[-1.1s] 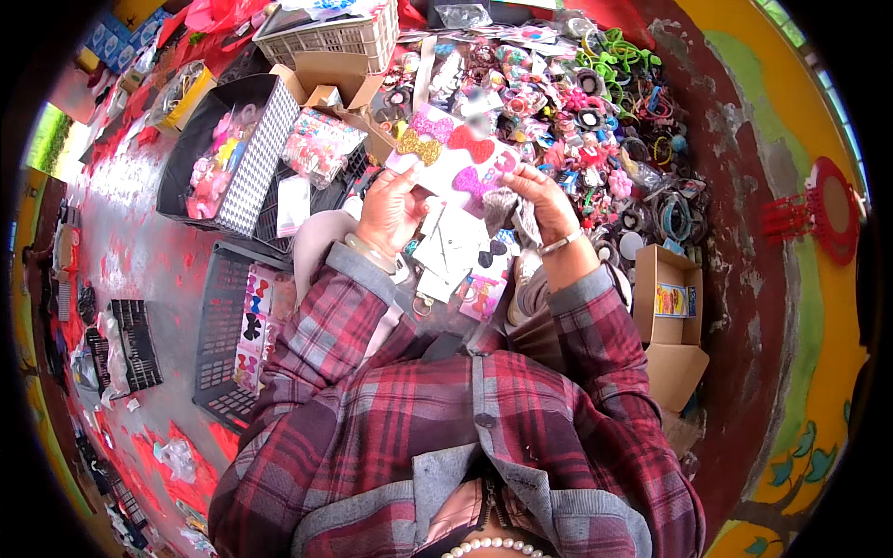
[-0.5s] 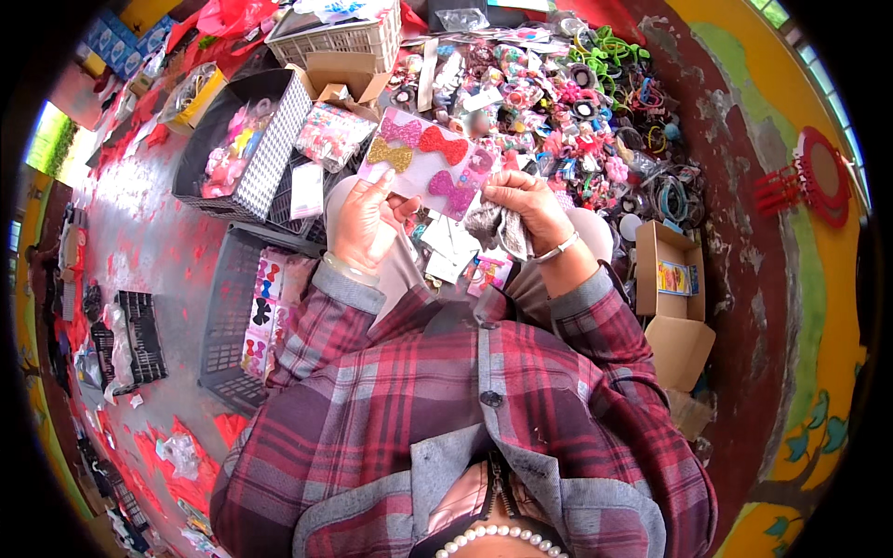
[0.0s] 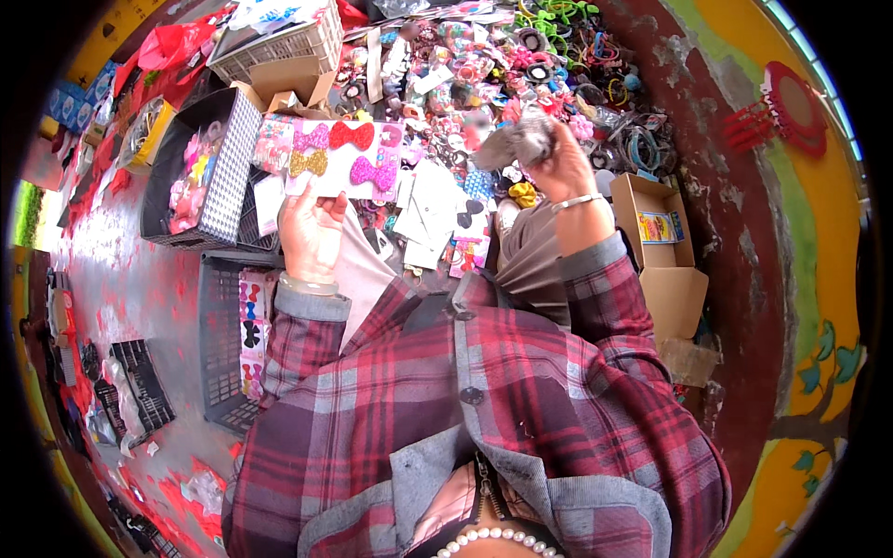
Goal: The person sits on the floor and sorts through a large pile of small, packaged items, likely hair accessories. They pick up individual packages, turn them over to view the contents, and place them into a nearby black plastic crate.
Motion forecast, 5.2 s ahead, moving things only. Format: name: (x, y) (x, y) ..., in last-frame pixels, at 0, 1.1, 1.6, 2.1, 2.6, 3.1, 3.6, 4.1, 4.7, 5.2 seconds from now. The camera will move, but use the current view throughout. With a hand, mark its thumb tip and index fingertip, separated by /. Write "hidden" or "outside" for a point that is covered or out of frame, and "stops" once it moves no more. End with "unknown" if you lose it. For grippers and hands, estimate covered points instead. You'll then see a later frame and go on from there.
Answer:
packaged card of glitter hair bows: (343, 158) (396, 102) (413, 86) (421, 80) (413, 94) (435, 114) (432, 139) (428, 140) (426, 137) (432, 151)
grey-brown fabric hair accessory: (515, 144) (457, 138) hidden hidden hidden hidden hidden hidden hidden hidden
left hand: (308, 183)/(315, 176) (368, 107)/(374, 101) (376, 96)/(380, 85) (379, 95)/(399, 99) (395, 104)/(402, 90) (421, 117)/(431, 102) (410, 110)/(423, 102) (404, 108)/(411, 104) (412, 109)/(421, 108) (422, 118)/(430, 116)
right hand: (553, 117)/(536, 114) (491, 86)/(481, 81) (458, 93)/(446, 88) (460, 92)/(460, 85) (431, 151)/(414, 139) (473, 83)/(477, 67) (465, 96)/(463, 97) (460, 98)/(461, 99) (447, 97)/(449, 81) (433, 115)/(435, 112)

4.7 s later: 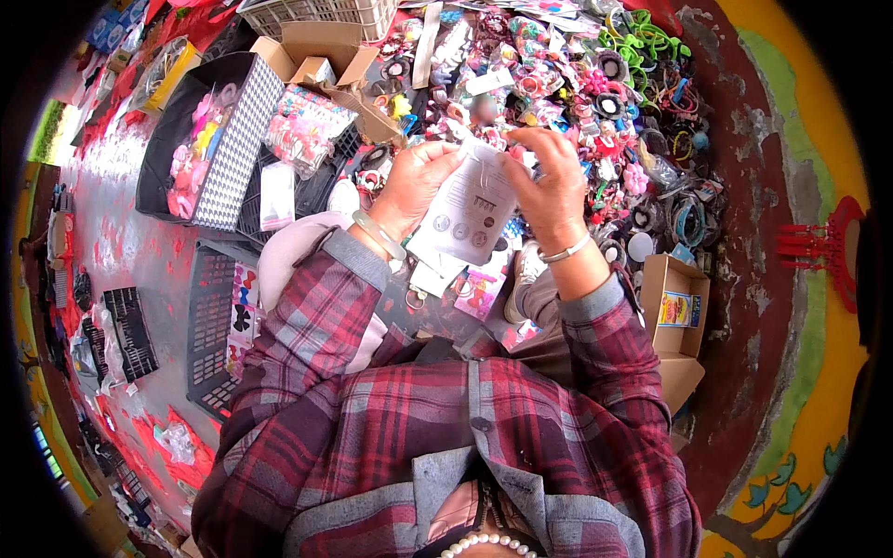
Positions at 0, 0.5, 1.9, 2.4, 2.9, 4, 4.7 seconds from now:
packaged card of glitter hair bows: (467, 202) (471, 218) (465, 223) (467, 220) (465, 224) (453, 237) (453, 221)
left hand: (459, 156)/(471, 156) (469, 169)/(480, 165) (472, 180)/(485, 170) (457, 157)/(467, 151) (463, 162)/(472, 158) (468, 175)/(474, 172) (457, 155)/(462, 151)
right hand: (509, 158)/(517, 137) (484, 174)/(487, 170) (492, 164)/(487, 162) (481, 173)/(489, 165) (488, 175)/(490, 171) (487, 175)/(487, 174) (491, 172)/(491, 168)

